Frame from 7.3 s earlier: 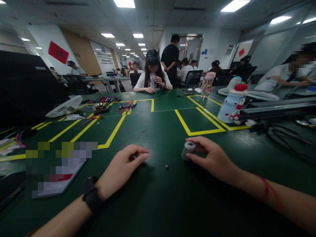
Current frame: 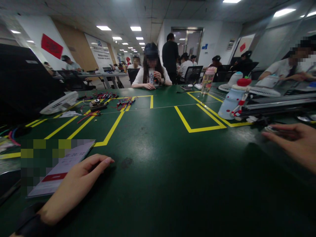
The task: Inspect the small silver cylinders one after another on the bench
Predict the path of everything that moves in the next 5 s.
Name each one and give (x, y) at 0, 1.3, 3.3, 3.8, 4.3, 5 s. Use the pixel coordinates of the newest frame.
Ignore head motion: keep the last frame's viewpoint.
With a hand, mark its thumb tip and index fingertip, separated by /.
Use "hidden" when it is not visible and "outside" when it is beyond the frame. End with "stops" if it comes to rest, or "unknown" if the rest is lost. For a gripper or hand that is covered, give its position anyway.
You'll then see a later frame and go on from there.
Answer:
small silver cylinder: hidden (174, 158) (272, 139) (272, 139) (275, 138) (185, 161)
left hand: (113, 161)/(114, 163) (164, 157)/(165, 157) (118, 160)/(120, 159) (118, 161)/(120, 161) (118, 161)/(120, 161) (121, 162)/(125, 160)

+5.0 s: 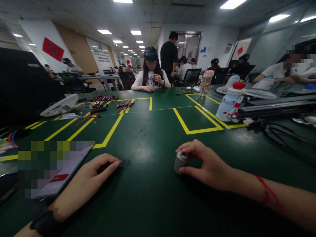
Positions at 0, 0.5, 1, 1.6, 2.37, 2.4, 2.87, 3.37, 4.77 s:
small silver cylinder: (180, 162) (171, 165) (157, 152) (165, 157) (168, 157) (168, 157) (206, 141) (262, 141) (262, 141)
tiny dark metal nut: (182, 153) hidden hidden (168, 155) (166, 165) (166, 165) (164, 164) (164, 164) hidden
left hand: (120, 164)/(123, 162) (168, 173)/(173, 160) (160, 161)/(158, 154) (170, 166)/(172, 153) (163, 164)/(164, 165) (164, 165)/(165, 166) (125, 153)/(128, 154) (114, 157)/(115, 158) (116, 157)/(116, 159)
right hand: (185, 173)/(183, 154) (173, 151)/(164, 162) (171, 156)/(169, 149) (169, 168)/(169, 148) (170, 166)/(169, 153) (170, 166)/(169, 153) (205, 146)/(206, 133) (239, 143)/(248, 125) unknown

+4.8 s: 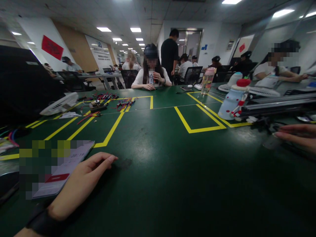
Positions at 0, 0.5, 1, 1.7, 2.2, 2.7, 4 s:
small silver cylinder: (272, 142) (272, 142) (269, 134) (171, 160) (172, 161) (174, 166) (177, 158)
tiny dark metal nut: hidden hidden hidden (172, 156) hidden hidden (169, 163)
left hand: (117, 157)/(117, 158) (117, 157)/(118, 159) (117, 158)/(117, 160) (129, 160)/(131, 156) (168, 163)/(175, 156) (162, 154)/(173, 151) (167, 163)/(167, 157)

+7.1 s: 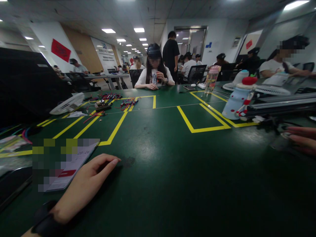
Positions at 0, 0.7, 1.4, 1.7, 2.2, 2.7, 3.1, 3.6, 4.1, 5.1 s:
small silver cylinder: (280, 141) (266, 136) (173, 159) (175, 164) (173, 161) (173, 157) (178, 154) (198, 144) (278, 142) (278, 142)
tiny dark metal nut: hidden hidden (174, 154) (174, 154) (174, 154) (173, 153) (171, 160) (170, 162) (170, 162) hidden
left hand: (119, 161)/(121, 161) (121, 162)/(122, 160) (141, 168)/(144, 152) (172, 187)/(177, 151) (176, 185)/(176, 153) (172, 156)/(176, 152) (169, 155)/(170, 156) (150, 154)/(152, 152) (117, 154)/(120, 156) (119, 156)/(120, 159)

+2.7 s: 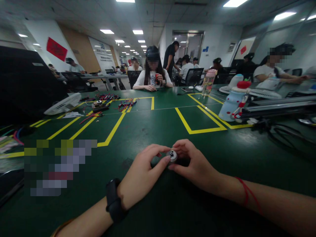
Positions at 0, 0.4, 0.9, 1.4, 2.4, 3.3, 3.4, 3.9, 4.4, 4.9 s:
small silver cylinder: (172, 157) (176, 155) (196, 145) (270, 142) (270, 142) (270, 142) (270, 142) (234, 149) (201, 155) (169, 161)
tiny dark metal nut: (172, 154) (169, 161) (169, 162) (169, 162) hidden hidden hidden hidden hidden (172, 147)
left hand: (171, 157)/(175, 152) (168, 156)/(169, 156) (149, 155)/(151, 153) (116, 155)/(118, 157) (117, 157)/(118, 160) (117, 157)/(117, 161) (118, 157)/(117, 160) (119, 157)/(119, 161) (120, 158)/(121, 162) (158, 169)/(165, 151)
right hand: (172, 169)/(172, 150) (176, 164)/(175, 147) (196, 150)/(196, 137) (251, 145)/(262, 126) unknown

